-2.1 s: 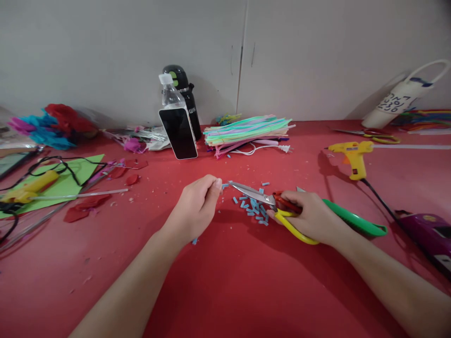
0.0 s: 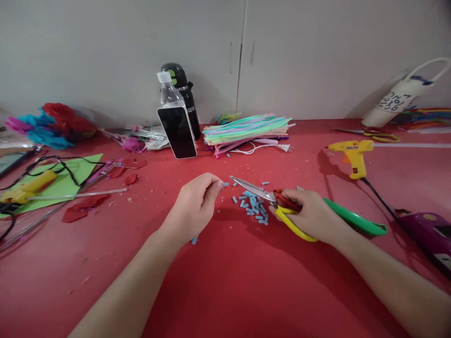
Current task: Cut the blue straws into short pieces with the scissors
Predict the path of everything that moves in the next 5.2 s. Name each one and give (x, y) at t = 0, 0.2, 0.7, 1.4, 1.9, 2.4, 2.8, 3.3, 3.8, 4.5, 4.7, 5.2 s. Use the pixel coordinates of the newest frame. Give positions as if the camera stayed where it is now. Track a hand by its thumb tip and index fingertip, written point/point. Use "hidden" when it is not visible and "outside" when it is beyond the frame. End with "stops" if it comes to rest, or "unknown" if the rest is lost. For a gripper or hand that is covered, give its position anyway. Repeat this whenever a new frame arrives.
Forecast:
short blue straw piece: (226, 184) (226, 184) (227, 184) (204, 206) hidden hidden hidden hidden hidden hidden hidden hidden
short blue straw piece: (235, 199) (235, 199) (235, 199) (235, 199) (235, 199) (235, 199) (217, 185) (221, 181) (223, 183) (225, 183) stops
left hand: (220, 183)/(218, 194) (220, 183)/(219, 192) (219, 184)/(220, 192) (199, 200)/(201, 208) (231, 196)/(235, 197) (235, 199)/(236, 202) (217, 185)/(215, 188) (220, 185)/(220, 184) (217, 183)/(218, 191) stops

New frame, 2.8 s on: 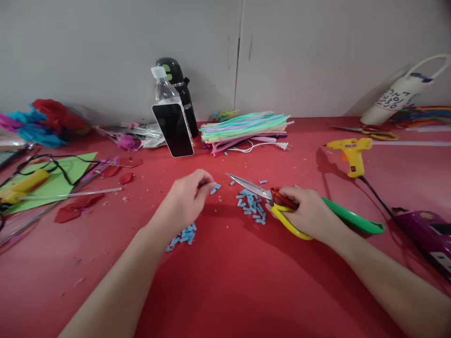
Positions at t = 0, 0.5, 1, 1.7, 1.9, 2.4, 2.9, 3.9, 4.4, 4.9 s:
short blue straw piece: (214, 184) (218, 180) (219, 182) (221, 182) stops

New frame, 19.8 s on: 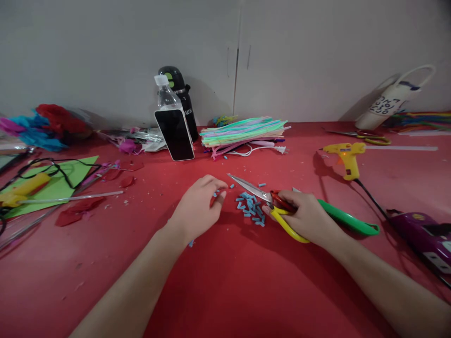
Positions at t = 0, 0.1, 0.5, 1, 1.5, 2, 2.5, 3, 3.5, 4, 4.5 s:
short blue straw piece: hidden hidden (239, 200) (225, 186) (218, 184) (221, 183) stops
left hand: (223, 193)/(228, 191) (229, 198)/(235, 195) (235, 199)/(238, 202) (220, 187)/(223, 190) (215, 185)/(215, 188) (215, 184)/(215, 193) (214, 186)/(218, 190) (209, 188)/(218, 188) (210, 189)/(218, 189) (214, 188)/(219, 190) (215, 187)/(221, 190)

